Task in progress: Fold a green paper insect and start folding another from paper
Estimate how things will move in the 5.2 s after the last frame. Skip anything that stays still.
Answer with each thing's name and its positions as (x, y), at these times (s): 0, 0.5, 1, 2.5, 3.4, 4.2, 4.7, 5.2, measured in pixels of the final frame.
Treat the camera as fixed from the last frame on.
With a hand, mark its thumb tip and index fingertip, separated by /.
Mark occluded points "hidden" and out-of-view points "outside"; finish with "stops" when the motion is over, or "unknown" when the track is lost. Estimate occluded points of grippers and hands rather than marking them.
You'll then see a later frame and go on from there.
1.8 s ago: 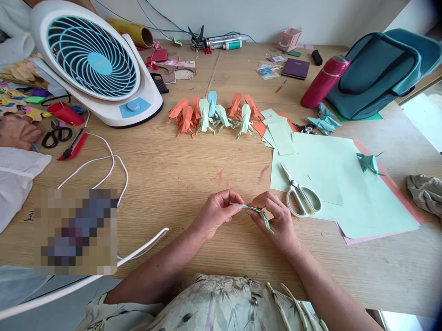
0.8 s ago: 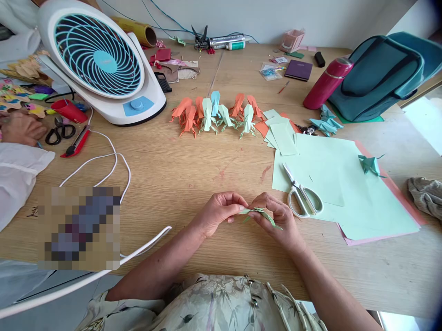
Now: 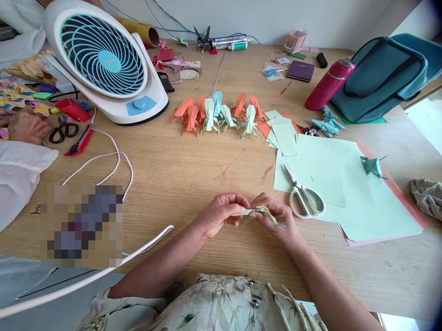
left hand: (249, 210)/(247, 209) (249, 214)/(246, 210) (251, 216)/(247, 209) (253, 217)/(247, 210) (254, 215)/(250, 208) (250, 213)/(252, 216) stops

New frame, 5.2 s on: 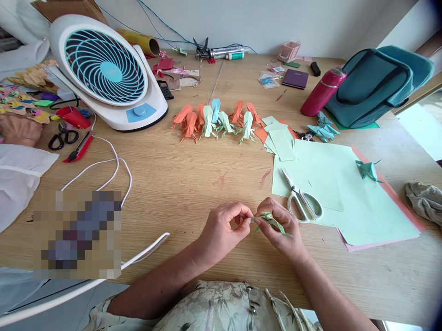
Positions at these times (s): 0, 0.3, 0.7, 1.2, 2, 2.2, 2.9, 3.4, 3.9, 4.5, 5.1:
green paper insect: (267, 218) (267, 218) (270, 215) (271, 215) (276, 216) (277, 215) (275, 215) (274, 217) (276, 218) (271, 217) (270, 215)
left hand: (246, 219)/(252, 222) (247, 219)/(251, 221) (250, 219)/(254, 223) (255, 221)/(257, 223) (259, 220)/(260, 221) (256, 220)/(260, 221) (255, 221)/(262, 221) (255, 220)/(262, 221) (253, 216)/(257, 219) (251, 220)/(251, 227) (252, 222)/(250, 230)
right hand: (254, 220)/(259, 224) (256, 220)/(259, 224) (258, 216)/(261, 221) (259, 216)/(262, 222) (261, 216)/(265, 223) (263, 215)/(265, 222) (259, 217)/(256, 220) (259, 219)/(255, 218) (260, 218)/(256, 217) (257, 220)/(253, 222) (256, 219)/(255, 225)

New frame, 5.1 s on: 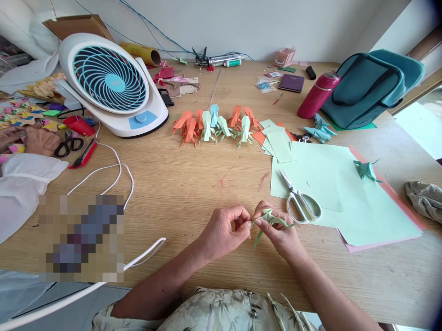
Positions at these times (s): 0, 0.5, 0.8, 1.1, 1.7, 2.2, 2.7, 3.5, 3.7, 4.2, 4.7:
left hand: (250, 224)/(248, 231) (251, 222)/(249, 228) (249, 220)/(248, 228) (251, 220)/(248, 228) (249, 219)/(255, 223) (250, 220)/(255, 224) (250, 220)/(255, 225) (249, 217)/(251, 222) (248, 216)/(252, 218) (247, 222)/(254, 223) (244, 219)/(251, 221)
right hand: (254, 220)/(254, 226) (255, 217)/(254, 224) (254, 217)/(254, 221) (254, 219)/(254, 222) (259, 214)/(256, 220) (257, 216)/(256, 221) (256, 219)/(256, 223) (256, 217)/(256, 221) (254, 217)/(255, 219) (256, 219)/(253, 221) (253, 225)/(247, 220)

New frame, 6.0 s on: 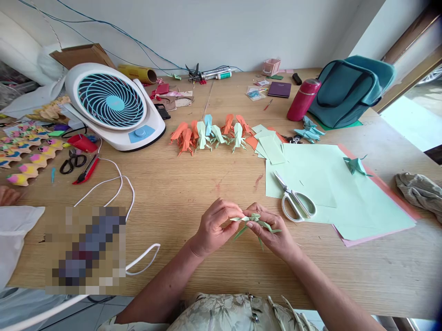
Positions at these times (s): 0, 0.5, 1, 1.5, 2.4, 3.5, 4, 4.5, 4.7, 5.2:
left hand: (239, 218)/(244, 219) (238, 217)/(243, 219) (239, 216)/(243, 218) (239, 216)/(244, 218) (242, 217)/(247, 217) (244, 220)/(246, 222) (244, 220)/(247, 224) (246, 224)/(247, 228) (248, 222)/(246, 226) (250, 222)/(245, 223)
right hand: (247, 224)/(237, 217) (245, 225)/(237, 221) (246, 221)/(246, 223) (247, 219)/(248, 222) (250, 218)/(247, 218) (251, 221)/(246, 221) (250, 223)/(245, 220) (249, 228)/(246, 225) (249, 224)/(246, 222) (250, 224)/(246, 221)

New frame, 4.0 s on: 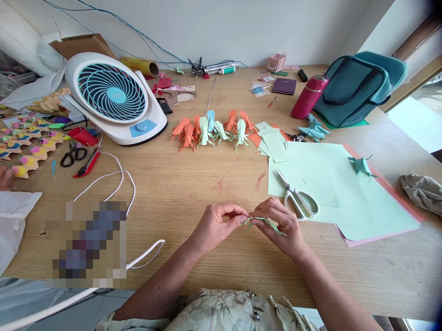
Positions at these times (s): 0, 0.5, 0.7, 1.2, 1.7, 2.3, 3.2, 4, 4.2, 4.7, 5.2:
left hand: (246, 218)/(249, 221) (249, 222)/(249, 226) (251, 220)/(249, 223) (253, 220)/(248, 221) (250, 216)/(250, 220) (250, 216)/(247, 215) (253, 221)/(251, 213) (253, 219)/(248, 209) (253, 219)/(245, 211) (253, 218)/(240, 210) (254, 217)/(241, 212)

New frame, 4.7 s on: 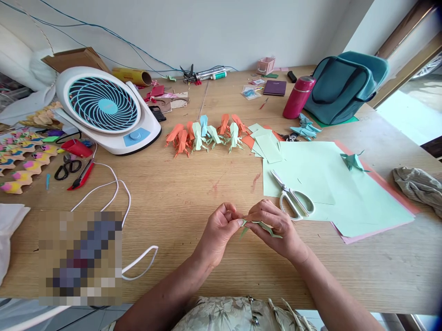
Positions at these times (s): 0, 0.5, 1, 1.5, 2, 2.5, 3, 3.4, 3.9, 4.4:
left hand: (247, 221)/(235, 214) (248, 221)/(236, 216) (247, 223)/(239, 213) (247, 224)/(241, 209) (245, 224)/(242, 211) (245, 225)/(242, 212) (248, 226)/(246, 218) (244, 226)/(249, 225) stops
right hand: (248, 226)/(242, 222) (249, 225)/(243, 223) (249, 225)/(248, 227) (249, 224)/(248, 228) (247, 225)/(245, 226) (245, 227)/(248, 230) (251, 221)/(252, 226) stops

